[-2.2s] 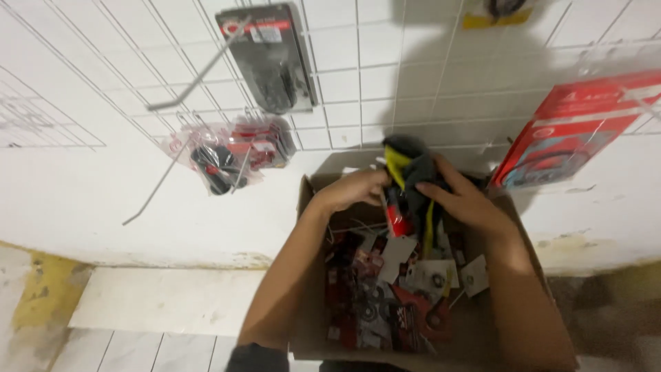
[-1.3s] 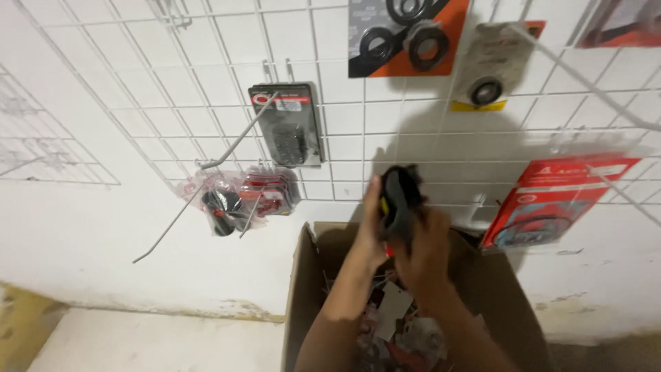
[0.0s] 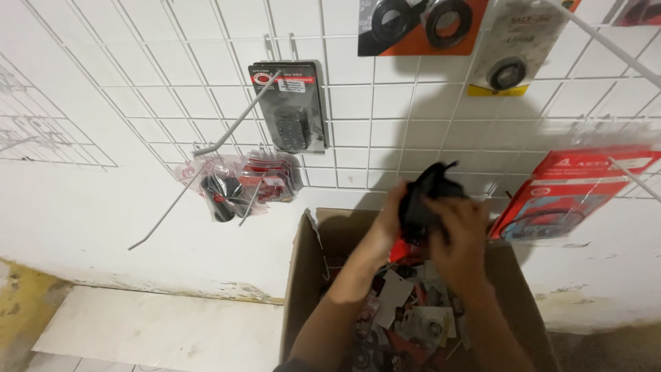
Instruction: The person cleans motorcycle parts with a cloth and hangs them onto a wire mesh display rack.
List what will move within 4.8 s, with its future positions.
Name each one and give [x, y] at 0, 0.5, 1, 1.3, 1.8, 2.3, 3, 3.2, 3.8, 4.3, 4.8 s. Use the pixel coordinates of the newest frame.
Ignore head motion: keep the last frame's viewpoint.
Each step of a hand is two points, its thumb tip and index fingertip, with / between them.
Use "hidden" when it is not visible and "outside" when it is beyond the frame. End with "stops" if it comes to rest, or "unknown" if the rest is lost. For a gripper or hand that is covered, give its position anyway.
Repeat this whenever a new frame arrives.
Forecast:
black and red blister pack: [405, 236] [413, 242] [410, 239] [413, 248] [406, 216] [427, 207] [398, 214] [415, 229] [405, 216] [406, 210] [377, 201]
grey and yellow cloth: [428, 202] [434, 205] [432, 205] [440, 200] [466, 221] [451, 227] [413, 220] [432, 210] [419, 218] [421, 232] [410, 230]
left hand: [394, 183]/[424, 188] [403, 189]/[432, 190] [391, 195]/[417, 188] [401, 189]/[436, 190] [398, 186]/[422, 185] [440, 205]/[446, 192] [365, 173]/[410, 177] [407, 185]/[435, 205] [380, 177]/[425, 188] [386, 188]/[408, 178] [333, 171]/[380, 161]
right hand: [438, 229]/[427, 200] [439, 220]/[437, 194] [427, 236]/[422, 211] [439, 237]/[424, 209] [505, 202]/[493, 185] [483, 200]/[497, 184] [428, 236]/[418, 222] [452, 218]/[445, 198] [444, 240]/[428, 227] [415, 215]/[418, 196] [430, 237]/[410, 226]

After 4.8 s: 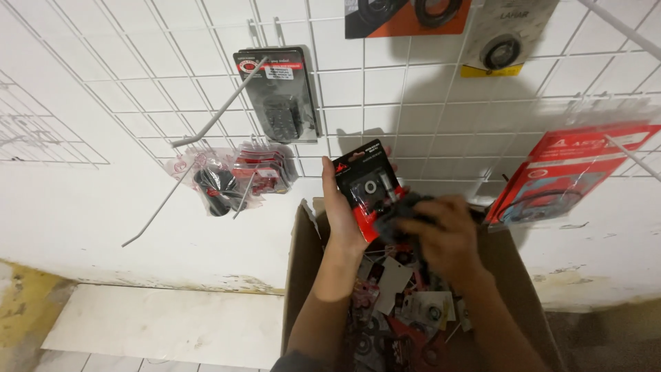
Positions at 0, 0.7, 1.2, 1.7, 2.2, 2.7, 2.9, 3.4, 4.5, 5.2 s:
black and red blister pack: [370, 191] [380, 196] [400, 200] [406, 214] [397, 202] [405, 207] [415, 220] [417, 226] [413, 217] [371, 189]
grey and yellow cloth: [405, 219] [427, 211] [458, 207] [409, 199] [398, 218] [410, 219] [422, 205] [430, 205] [439, 188] [420, 212]
left hand: [324, 162]/[372, 150] [333, 158]/[394, 154] [371, 168]/[412, 162] [384, 168]/[428, 174] [375, 164]/[411, 172] [372, 167]/[417, 175] [400, 173]/[439, 182] [388, 185]/[432, 181] [399, 180]/[422, 179] [331, 167]/[366, 149]
right hand: [425, 225]/[404, 216] [449, 219]/[426, 210] [505, 186]/[469, 171] [422, 213]/[415, 188] [422, 231]/[402, 217] [431, 227]/[409, 219] [445, 219]/[426, 203] [450, 217]/[443, 197] [451, 212]/[443, 194] [421, 237]/[410, 219]

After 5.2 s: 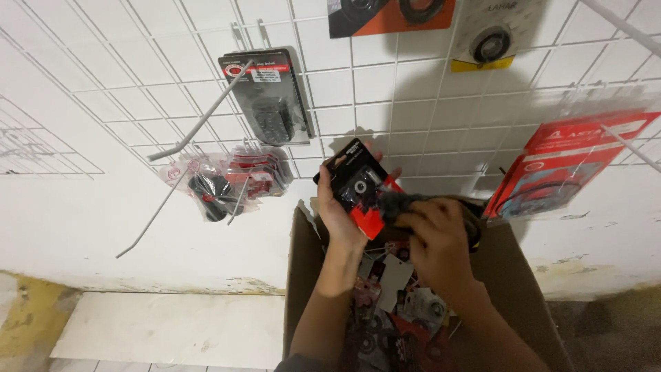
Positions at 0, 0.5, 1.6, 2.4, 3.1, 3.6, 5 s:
black and red blister pack: [362, 188] [368, 191] [412, 214] [411, 217] [412, 215] [414, 225] [418, 226]
grey and yellow cloth: [413, 210] [405, 221] [430, 203] [444, 187] [441, 187] [417, 209] [422, 210]
left hand: [321, 168]/[355, 148] [326, 173]/[362, 147] [394, 178]/[428, 175] [389, 176]/[425, 179] [388, 176]/[425, 182] [394, 181]/[431, 185] [402, 182]/[434, 197]
right hand: [415, 235]/[403, 217] [415, 242]/[398, 224] [439, 217]/[430, 200] [457, 208]/[444, 190] [450, 210]/[441, 192] [432, 225]/[422, 207] [438, 223]/[426, 206]

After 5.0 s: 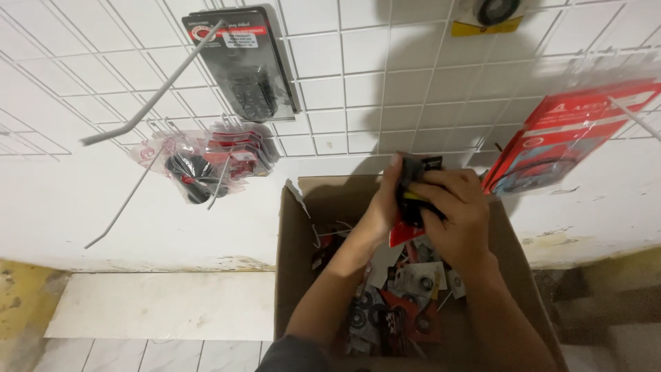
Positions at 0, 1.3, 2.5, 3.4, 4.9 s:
black and red blister pack: [411, 205] [398, 191] [405, 190] [409, 191] [413, 165]
grey and yellow cloth: [415, 188] [422, 167] [434, 148] [436, 143] [398, 193]
left hand: [394, 158]/[428, 174] [386, 164]/[416, 159] [393, 171]/[416, 169] [398, 172]/[416, 169] [388, 162]/[416, 145]
right hand: [432, 201]/[420, 184] [417, 177]/[423, 154] [416, 178]/[424, 164] [429, 155]/[439, 145] [387, 212]/[399, 202]

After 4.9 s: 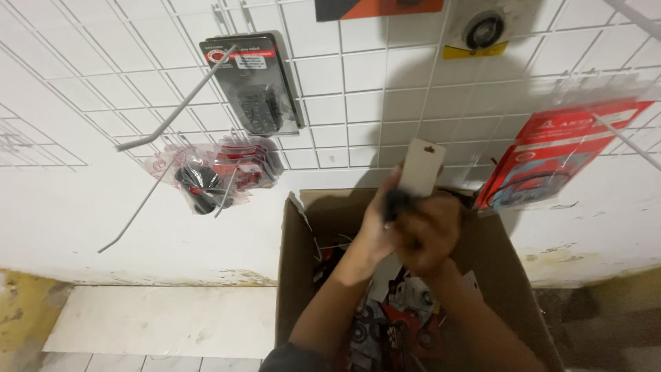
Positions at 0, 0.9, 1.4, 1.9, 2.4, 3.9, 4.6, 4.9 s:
black and red blister pack: [416, 181] [414, 182] [411, 181] [413, 184] [401, 171] [420, 201] [412, 197] [408, 190]
grey and yellow cloth: [401, 207] [397, 210] [380, 227] [430, 191] [490, 159] [444, 172] [432, 181] [420, 189]
left hand: [392, 177]/[419, 162] [390, 171]/[420, 157] [382, 164]/[422, 156] [399, 175]/[414, 141] [386, 167]/[397, 142] [400, 177]/[428, 171] [387, 168]/[419, 165] [381, 163]/[421, 162]
right hand: [390, 225]/[402, 215] [389, 229]/[399, 217] [385, 231]/[387, 224] [411, 205]/[435, 180] [480, 164]/[501, 154] [465, 180]/[462, 167] [440, 201]/[427, 188] [435, 209]/[418, 196]

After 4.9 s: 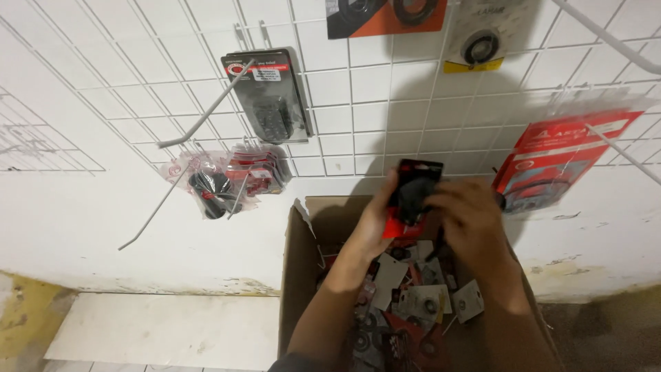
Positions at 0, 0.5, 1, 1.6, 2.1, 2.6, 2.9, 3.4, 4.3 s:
black and red blister pack: [412, 199] [408, 199] [376, 183] [403, 201] [404, 198] [414, 206] [411, 202] [413, 210] [409, 221]
grey and yellow cloth: [423, 198] [416, 194] [415, 211] [430, 196] [418, 203] [433, 185] [429, 181] [428, 189] [415, 192]
left hand: [386, 173]/[424, 172] [384, 177]/[414, 175] [364, 168]/[377, 149] [389, 176]/[418, 183] [379, 172]/[410, 174] [391, 178]/[424, 191] [380, 174]/[422, 190] [384, 184]/[417, 181] [394, 192]/[428, 197]
right hand: [438, 217]/[422, 205] [423, 207]/[407, 190] [421, 227]/[402, 214] [454, 207]/[434, 190] [426, 221]/[404, 209] [450, 200]/[434, 183] [442, 198]/[429, 183] [446, 203]/[437, 187] [423, 210]/[409, 201]

